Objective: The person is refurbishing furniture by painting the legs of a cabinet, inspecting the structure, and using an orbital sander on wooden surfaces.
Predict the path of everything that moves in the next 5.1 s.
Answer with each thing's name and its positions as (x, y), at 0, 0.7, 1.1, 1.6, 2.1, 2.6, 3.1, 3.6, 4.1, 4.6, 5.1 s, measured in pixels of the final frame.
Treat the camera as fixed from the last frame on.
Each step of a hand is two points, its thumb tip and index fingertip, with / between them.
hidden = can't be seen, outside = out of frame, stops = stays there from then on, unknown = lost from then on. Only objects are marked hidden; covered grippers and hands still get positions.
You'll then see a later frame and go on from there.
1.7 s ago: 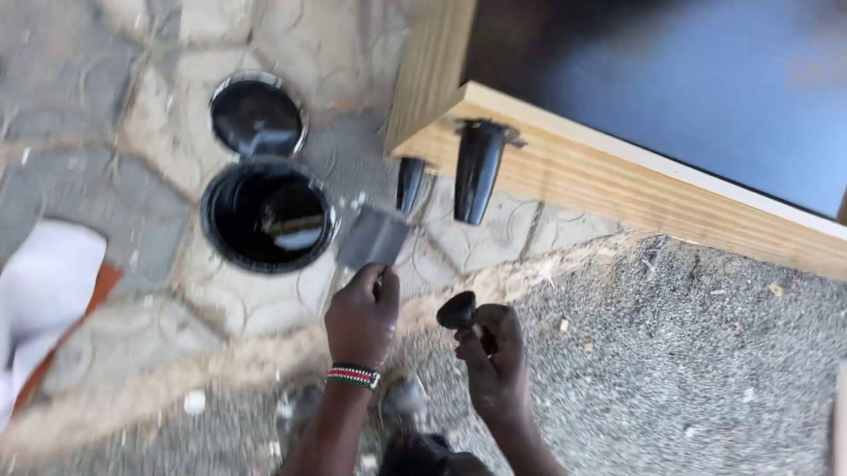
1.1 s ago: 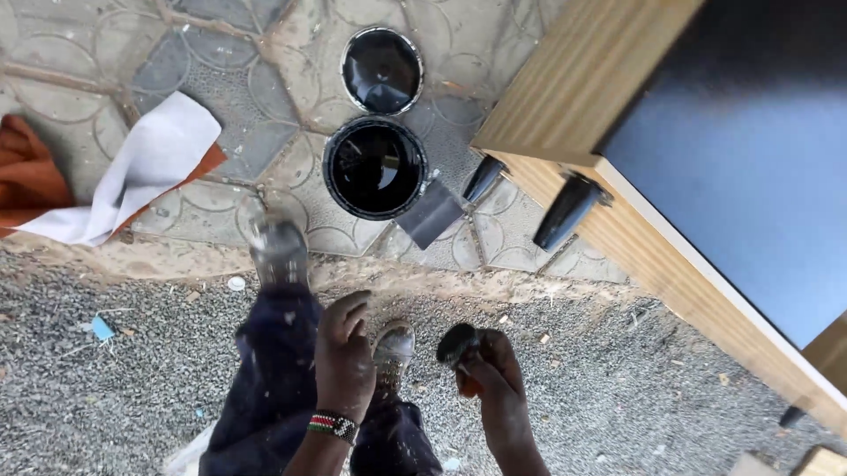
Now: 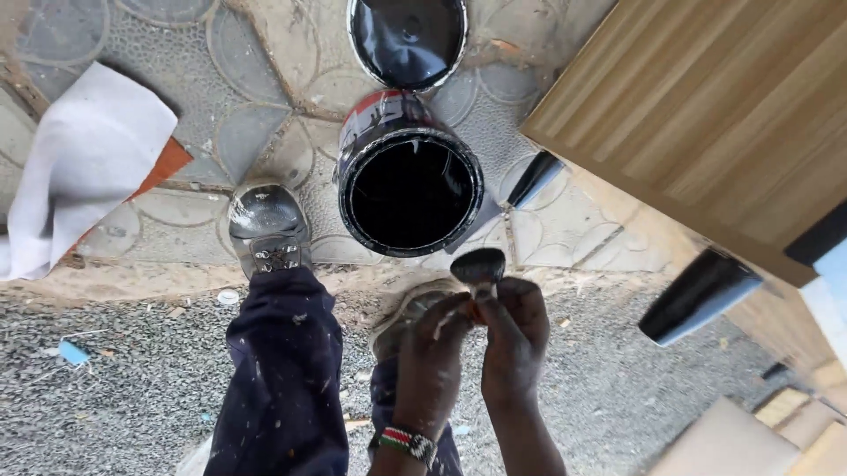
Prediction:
orange cloth paint dauber: (479, 280) (413, 256) (403, 194) (359, 174) (311, 214) (327, 229) (343, 220) (391, 217) (455, 206) (405, 175) (405, 175)
round metal paint can lid: (408, 33) (408, 33) (408, 33) (399, 16) (473, 128) (424, 180) (422, 172) (411, 182) stops
left hand: (470, 317)/(478, 305) (434, 271)/(432, 257) (400, 165)/(402, 163) (314, 125)/(324, 145) (279, 198)/(287, 200) (309, 243)/(301, 225) (327, 236)/(315, 224) (377, 228)/(374, 209) (373, 237)/(368, 226) (378, 235)/(368, 220) (403, 260)/(409, 263)
right hand: (486, 296)/(498, 291) (515, 252)/(510, 243) (468, 73)/(466, 74) (447, 17)/outside (449, 204)/(462, 220) (375, 245)/(381, 244) (371, 209)/(401, 203) (422, 230)/(394, 241) (445, 211)/(467, 196) (419, 207)/(456, 170) (470, 219)/(495, 239)

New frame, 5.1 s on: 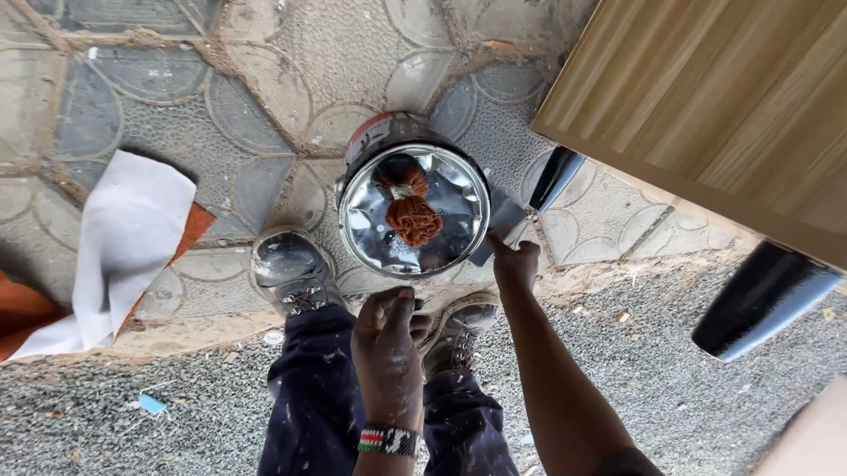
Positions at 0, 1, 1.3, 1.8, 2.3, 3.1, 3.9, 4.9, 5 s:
dark grey sandpaper sheet: (500, 219) (479, 183) (449, 146) outside outside outside outside stops
can of black paint: (412, 194) (398, 199) (342, 191) outside outside outside outside stops
left hand: (407, 297)/(415, 299) (326, 220)/(331, 203) (195, 226)/(242, 197) unknown
right hand: (488, 230)/(521, 246) (486, 213)/(482, 192) (464, 184)/(460, 175) outside outside outside outside outside outside

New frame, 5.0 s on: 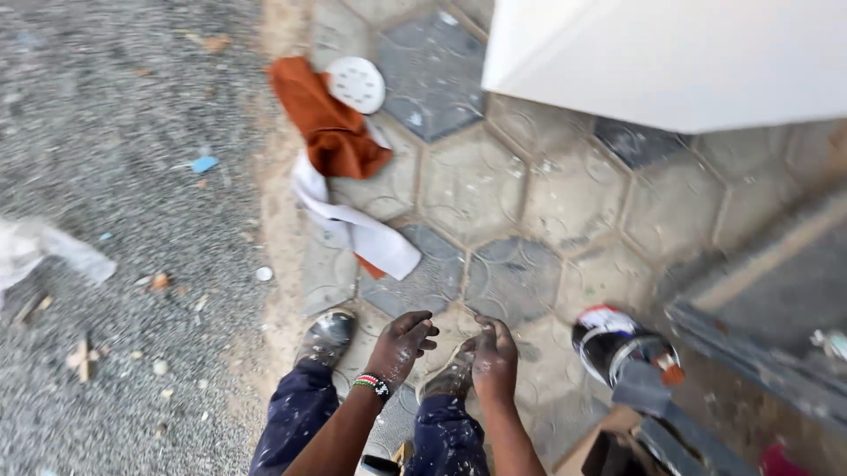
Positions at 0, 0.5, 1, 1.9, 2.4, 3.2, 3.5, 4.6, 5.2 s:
orange and white cloth: (337, 165) (337, 165) (309, 144) (294, 158) (351, 128) (353, 179) (350, 269) (552, 367) (557, 440)
round perforated sanding disc: (355, 85) (355, 85) (355, 85) (344, 108) (290, 34) (279, 73) (334, 158) (613, 312) (600, 368)
clear bottle with yellow label: hidden hidden outside outside outside (407, 102) (466, 208) (630, 334) (630, 334)
left hand: (427, 322)/(434, 316) (325, 254)/(334, 254) (234, 220)/(199, 178) (228, 126)/(260, 154) (287, 68)/(296, 87) (280, 117)/(270, 147) (312, 201)/(288, 235) (601, 338)/(599, 352) (582, 376)/(571, 384)
right hand: (489, 328)/(475, 321) (361, 269)/(364, 248) (268, 195)/(283, 186) (355, 107)/(358, 99) (312, 4)/outside (413, 71)/(423, 87) (482, 221)/(486, 232) (587, 384)/(588, 369) (650, 420)/(639, 404)

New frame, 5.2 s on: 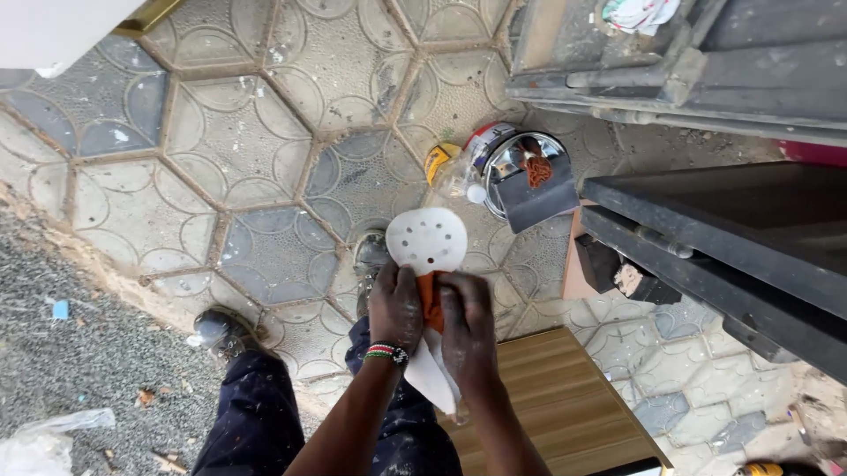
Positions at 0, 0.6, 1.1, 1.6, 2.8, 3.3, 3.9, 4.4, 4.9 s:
orange and white cloth: (431, 337) (437, 349) (424, 323) (422, 318) (501, 323) (560, 208) (573, 197) (554, 205) (554, 205)
round perforated sanding disc: (426, 243) (512, 269) (495, 286) (536, 245) (508, 202) stops
left hand: (406, 268)/(413, 278) (477, 290)/(471, 308) (467, 297)/(456, 306) (451, 274)/(438, 288) (491, 287)/(490, 287) (479, 280)/(470, 274) (465, 273)/(460, 266) (410, 297)/(413, 290) (83, 437)/(119, 466)
right hand: (450, 286)/(444, 270) (531, 275)/(525, 262) (506, 281)/(503, 273) (556, 246)/(554, 237) (507, 297)/(557, 279) (543, 216)/(602, 183) (567, 211)/(607, 201) (501, 277)/(489, 285) outside

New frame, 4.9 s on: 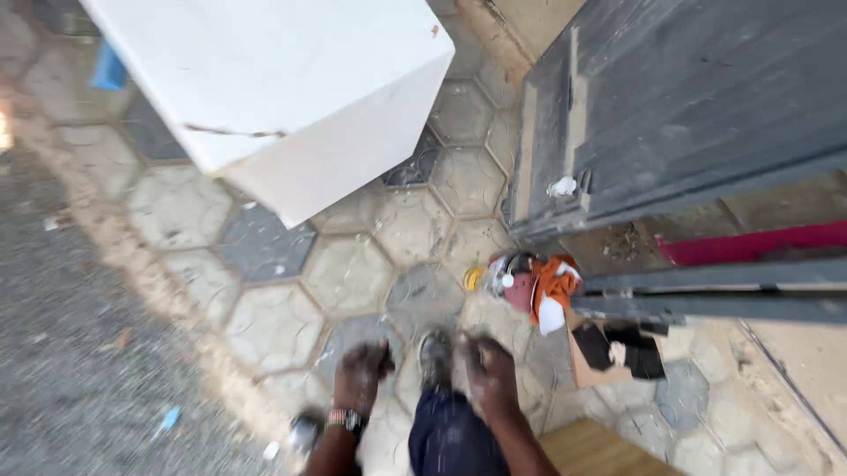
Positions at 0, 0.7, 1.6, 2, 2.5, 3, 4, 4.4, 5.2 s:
left hand: (385, 343)/(389, 371) (248, 292)/(260, 296) (93, 85)/(129, 107) (189, 129)/(201, 143) (267, 132)/(287, 130) (319, 94)/(334, 94) (434, 83)/(445, 53) (444, 60)/(455, 42) (473, 27)/(491, 4)
right hand: (464, 338)/(464, 359) (406, 341)/(406, 328) (187, 176)/(248, 201) (207, 183)/(246, 186) (282, 216)/(290, 184) (256, 142)/(294, 158) (303, 75)/(341, 124) (314, 63)/(348, 113) (354, 17)/(396, 87)

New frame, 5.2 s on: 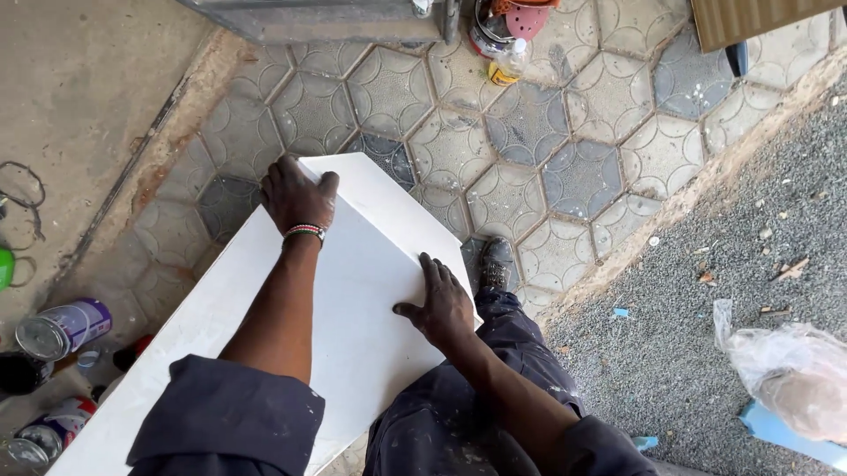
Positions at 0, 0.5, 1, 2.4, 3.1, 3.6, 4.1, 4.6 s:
blue plastic water bottle: outside outside outside outside outside outside (500, 227) (487, 99)
left hand: (325, 181)/(295, 166) (302, 171)/(271, 156) (349, 198)/(297, 177) (401, 356)/(388, 340) outside (414, 456)/(380, 427) (516, 301)/(517, 287) (510, 153)/(497, 151)
right hand: (394, 306)/(425, 253) (395, 300)/(418, 253) (385, 291)/(409, 241) (433, 322)/(433, 286) outside outside (529, 204)/(549, 196) (501, 109)/(498, 95)

